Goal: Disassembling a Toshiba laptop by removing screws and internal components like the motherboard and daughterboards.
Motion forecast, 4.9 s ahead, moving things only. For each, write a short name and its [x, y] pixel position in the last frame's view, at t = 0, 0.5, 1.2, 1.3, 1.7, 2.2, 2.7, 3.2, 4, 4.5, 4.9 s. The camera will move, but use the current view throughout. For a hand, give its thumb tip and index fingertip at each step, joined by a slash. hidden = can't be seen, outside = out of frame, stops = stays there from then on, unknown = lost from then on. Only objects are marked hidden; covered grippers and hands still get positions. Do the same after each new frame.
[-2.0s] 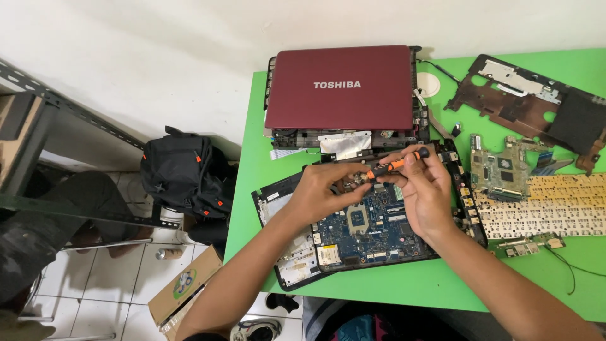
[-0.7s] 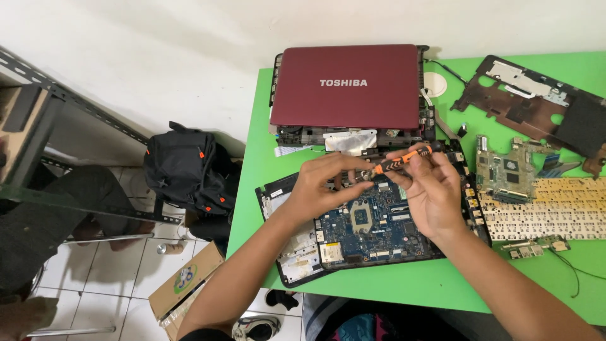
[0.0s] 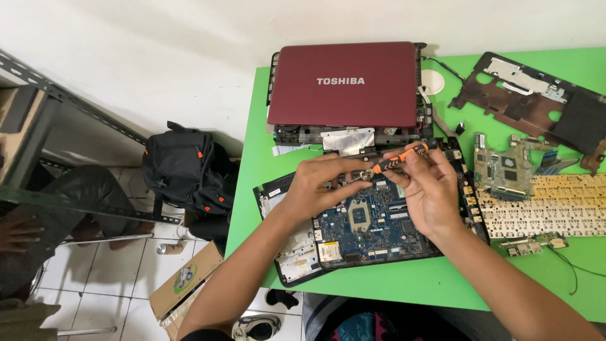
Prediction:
left hand: [369, 183]/[371, 165] [368, 187]/[370, 171] [366, 183]/[367, 165] [365, 182]/[366, 165] [363, 178]/[365, 164] [359, 177]/[360, 166] [351, 168]/[358, 162] [356, 171]/[361, 161] [356, 172]/[358, 161] [353, 167]/[356, 159] [360, 185]/[356, 173]
right hand: [415, 156]/[409, 147] [415, 158]/[408, 149] [414, 156]/[410, 151] [415, 156]/[412, 154] [410, 158]/[408, 157] [404, 155]/[401, 156] [405, 153]/[404, 155] [406, 151]/[402, 155] [404, 152]/[399, 155] [405, 159]/[404, 171] [414, 154]/[409, 178]

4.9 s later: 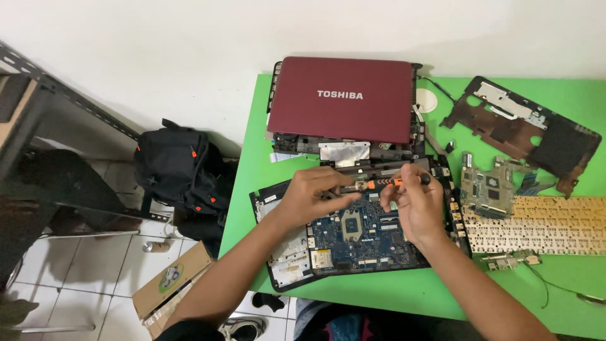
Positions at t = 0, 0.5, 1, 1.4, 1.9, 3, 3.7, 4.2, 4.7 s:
left hand: [357, 194]/[354, 183] [355, 195]/[352, 186] [357, 194]/[355, 174] [355, 183]/[352, 175] [353, 183]/[353, 180] [347, 176]/[341, 150] [345, 175]/[340, 147] [347, 177]/[343, 153] [345, 175]/[344, 157]
right hand: [409, 168]/[403, 190] [409, 170]/[401, 189] [412, 172]/[404, 176] [408, 173]/[402, 177] [409, 172]/[402, 175] [420, 165]/[409, 169] stops

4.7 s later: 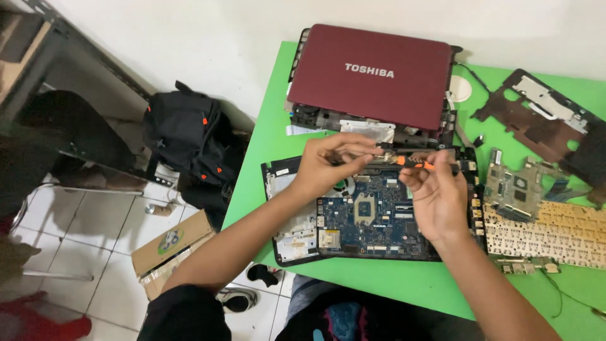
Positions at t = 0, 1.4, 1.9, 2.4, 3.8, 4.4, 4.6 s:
orange and black screwdriver: [422, 165] [329, 187] [329, 186] [309, 181] stops
left hand: [369, 158]/[371, 139] [327, 131]/[334, 120] [331, 132]/[338, 125] [335, 136]/[340, 129] [337, 140]/[344, 133] stops
right hand: [449, 156]/[431, 161] [326, 186]/[329, 172] [323, 186]/[325, 174] [314, 179]/[301, 160] [309, 186]/[313, 176] stops

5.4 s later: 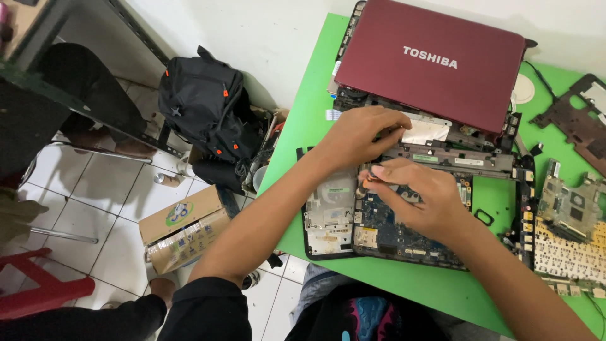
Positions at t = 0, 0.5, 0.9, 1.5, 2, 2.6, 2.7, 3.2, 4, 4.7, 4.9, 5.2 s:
orange and black screwdriver: [370, 177] [375, 179] [404, 161] [487, 121] [475, 126] [484, 123] [484, 123] [488, 125] stops
left hand: [401, 131]/[404, 129] [400, 131]/[401, 127] [402, 130]/[409, 121] [414, 150]/[414, 150] [416, 151]/[428, 144] [411, 146]/[424, 137] [412, 150]/[425, 138] [422, 167]/[428, 142] [419, 156]/[427, 133] [420, 155]/[427, 137] [421, 155]/[430, 141] [426, 156]/[430, 141]
right hand: [371, 185]/[371, 169] [373, 186]/[380, 174] [413, 161]/[435, 142] [505, 112]/[568, 107] [491, 119]/[546, 108] [502, 115]/[559, 106] [504, 114]/[556, 105] [516, 110]/[569, 109] [515, 113]/[565, 96] [513, 115]/[561, 100] [511, 115]/[561, 101] [503, 119]/[558, 107]

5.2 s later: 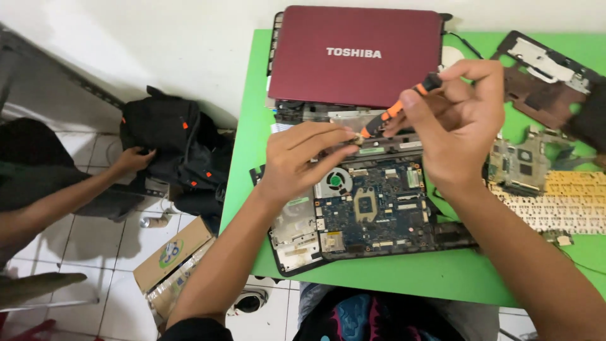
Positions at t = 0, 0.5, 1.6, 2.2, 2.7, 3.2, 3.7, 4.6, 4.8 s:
orange and black screwdriver: [397, 108] [383, 126] [377, 129] [376, 126] [385, 114] [385, 112] [386, 110] [397, 106] [396, 108]
left hand: [353, 149]/[350, 135] [354, 162]/[355, 154] [350, 170]/[352, 161] [348, 165]/[349, 155] [348, 150]/[350, 133] [344, 147]/[346, 136] [344, 150]/[346, 138] [349, 160]/[346, 145] [352, 163]/[348, 146]
right hand: [408, 98]/[448, 77] [382, 125]/[414, 97] [379, 122]/[407, 92] [381, 117]/[411, 91] [396, 101]/[432, 79] [397, 99]/[432, 78] [398, 96]/[434, 75] [412, 87]/[444, 61] [409, 89]/[441, 64]

